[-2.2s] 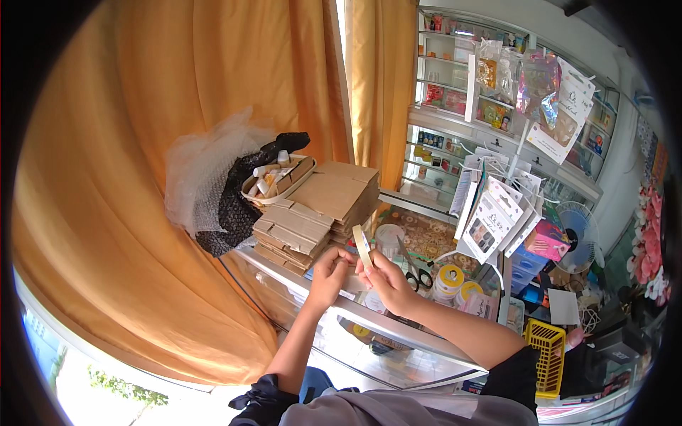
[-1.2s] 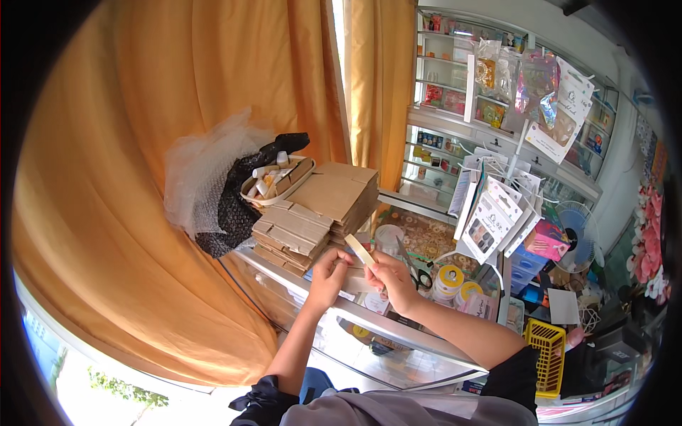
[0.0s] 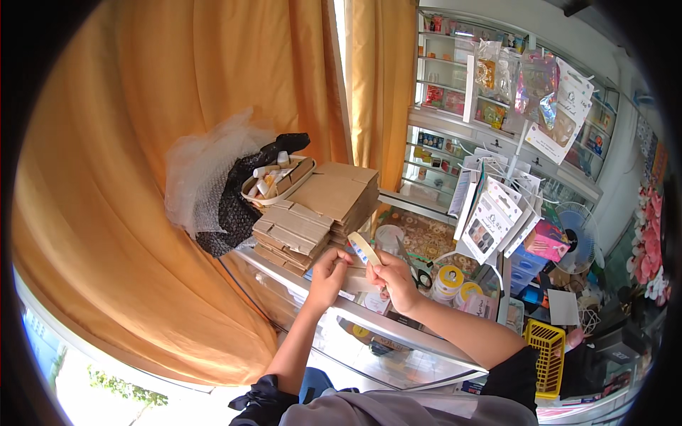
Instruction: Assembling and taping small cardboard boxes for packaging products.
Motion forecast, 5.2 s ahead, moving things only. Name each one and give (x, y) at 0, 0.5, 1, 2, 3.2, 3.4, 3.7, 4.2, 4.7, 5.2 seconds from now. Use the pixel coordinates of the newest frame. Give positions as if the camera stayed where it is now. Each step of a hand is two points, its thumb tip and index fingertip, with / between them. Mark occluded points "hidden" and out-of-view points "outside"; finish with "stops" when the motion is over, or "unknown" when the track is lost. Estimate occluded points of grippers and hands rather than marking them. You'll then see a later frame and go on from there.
roll of clear yellowish tape: (363, 250) (364, 246) (361, 248) (362, 249) (363, 249) (362, 252) (364, 250) (365, 250) (370, 236) (383, 228)
right hand: (376, 270)/(372, 275) (376, 260)/(370, 272) (375, 256)/(372, 274) (373, 267)/(366, 275) (371, 273)/(368, 276) (370, 273)/(368, 277) (371, 271)/(369, 276) (372, 272)/(370, 277) (383, 252)/(376, 257) (382, 238)/(377, 240)

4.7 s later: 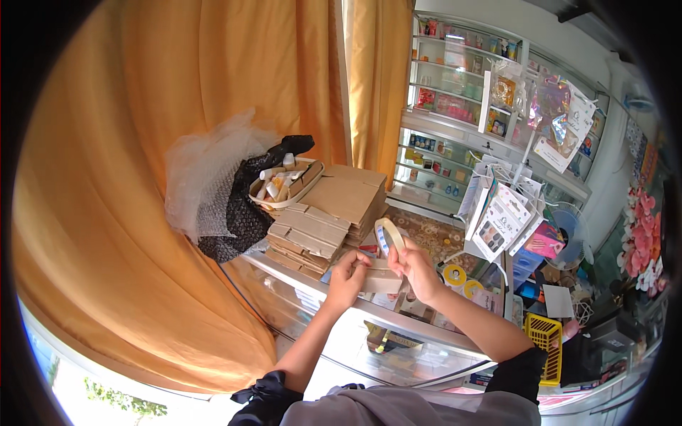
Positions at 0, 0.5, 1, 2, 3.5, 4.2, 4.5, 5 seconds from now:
roll of clear yellowish tape: (389, 239) (399, 231) (392, 240) (382, 241) (393, 254) (388, 257) stops
left hand: (362, 264)/(367, 265) (364, 265)/(367, 265) (363, 265)/(363, 240) (363, 267)/(372, 254) (356, 281)/(357, 272) (389, 289)/(390, 289) (387, 287)/(389, 289) (383, 290)/(385, 294)
right hand: (402, 253)/(395, 259) (398, 240)/(393, 243) (392, 253)/(392, 241) (398, 240)/(403, 226) (383, 254)/(388, 234) (383, 255)/(389, 234) (381, 254)/(390, 233) (385, 251)/(394, 230)

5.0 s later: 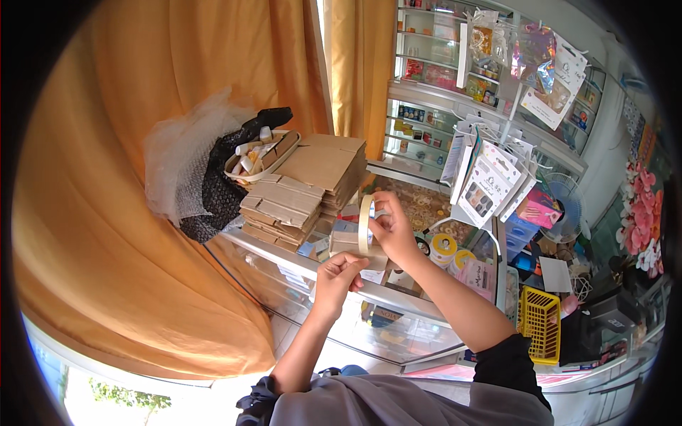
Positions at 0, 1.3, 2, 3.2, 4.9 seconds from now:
small folded cardboard box: (352, 247) (352, 247) (352, 247) (352, 247) (367, 254)
left hand: (363, 261)/(366, 265) (363, 262)/(367, 264) (360, 266)/(362, 270) (361, 262)/(362, 269) (368, 262)/(356, 235)
right hand: (365, 219)/(374, 197) (363, 221)/(373, 207) (358, 232)/(359, 228) (362, 226)/(358, 225) (363, 220)/(367, 216)

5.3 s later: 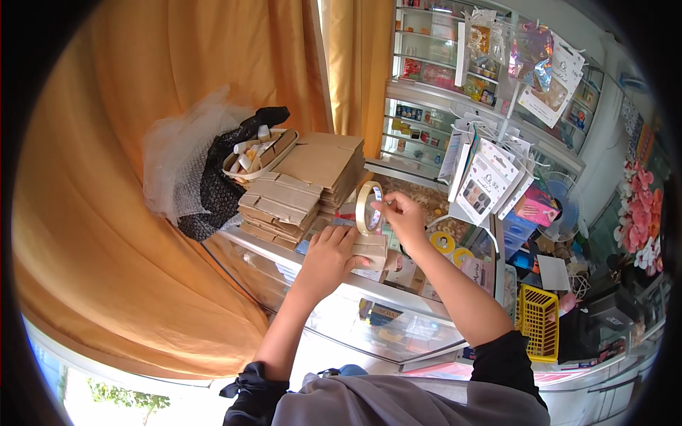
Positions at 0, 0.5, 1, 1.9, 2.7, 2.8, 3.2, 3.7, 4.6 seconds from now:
roll of clear yellowish tape: (370, 208) (383, 215) (379, 209) (369, 211) stops
black-handled scissors: (419, 243) (419, 243) (419, 243) (419, 243) (419, 243) (419, 243) (419, 243) (411, 239) (403, 225)
left hand: (368, 262)/(357, 228) (369, 264)/(362, 224) (368, 263)/(360, 226) (368, 263)/(360, 224) (366, 262)/(362, 241) (367, 263)/(361, 244) (366, 261)/(359, 250) (365, 260)/(358, 252) (369, 264)/(366, 223)
right hand: (375, 205)/(382, 205) (378, 204)/(377, 204) (387, 195)/(387, 185) (360, 220)/(368, 193) (357, 222)/(367, 194) (359, 220)/(368, 194) (394, 188)/(394, 184) (402, 233)/(418, 226) (420, 240)/(420, 230)

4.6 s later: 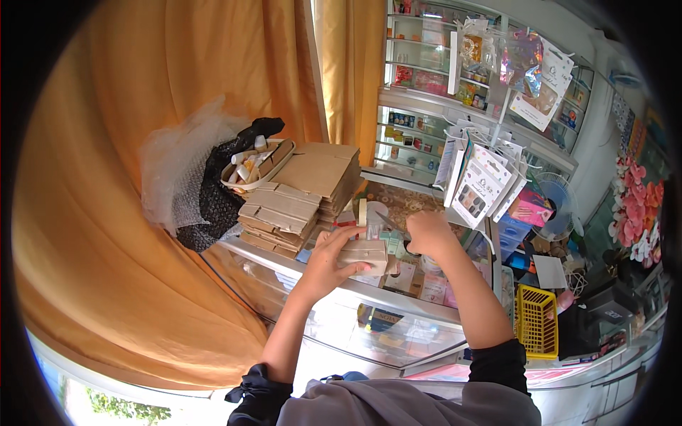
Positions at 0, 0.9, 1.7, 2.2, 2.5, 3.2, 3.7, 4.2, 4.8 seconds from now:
black-handled scissors: (401, 231) (397, 227) (366, 210) (369, 207) (384, 203) (416, 237) (412, 237) (406, 241) (404, 241)
left hand: (368, 270)/(364, 230) (368, 270)/(364, 230) (366, 268)/(359, 243) (368, 269)/(364, 242) (368, 269)/(366, 239) (366, 268)/(360, 233) stops
right hand: (416, 245)/(416, 235) (410, 240)/(410, 223) (360, 232)/(366, 209) (362, 228)/(371, 207) (373, 222)/(380, 205) (418, 251)/(425, 249) (419, 256)/(419, 250) (412, 260)/(414, 249) (413, 261)/(410, 250)

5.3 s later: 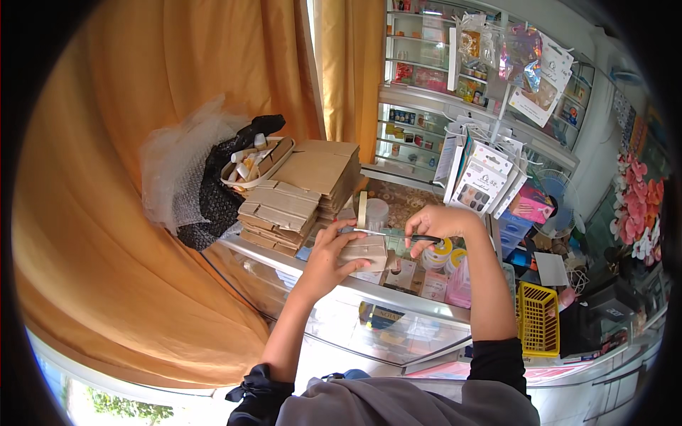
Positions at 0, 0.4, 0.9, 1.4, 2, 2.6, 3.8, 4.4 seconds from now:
small folded cardboard box: (363, 253) (363, 254) (362, 253) (361, 253) (362, 253) (363, 253) (359, 246) (354, 224)
black-handled scissors: (404, 236) (402, 235) (391, 221) (388, 226) (395, 236) stops
left hand: (367, 265)/(363, 236) (367, 266)/(360, 235) (367, 264)/(358, 234) (366, 265)/(353, 236) (366, 266)/(354, 237) (367, 266)/(354, 236) (357, 256)/(349, 230) (352, 242)/(339, 218)
right hand: (413, 256)/(410, 247) (411, 257)/(409, 244) (401, 238)/(401, 222) (403, 233)/(401, 221) (407, 247)/(413, 235) (409, 242)/(410, 236) (390, 209)/(400, 213) (368, 250)/(364, 218)

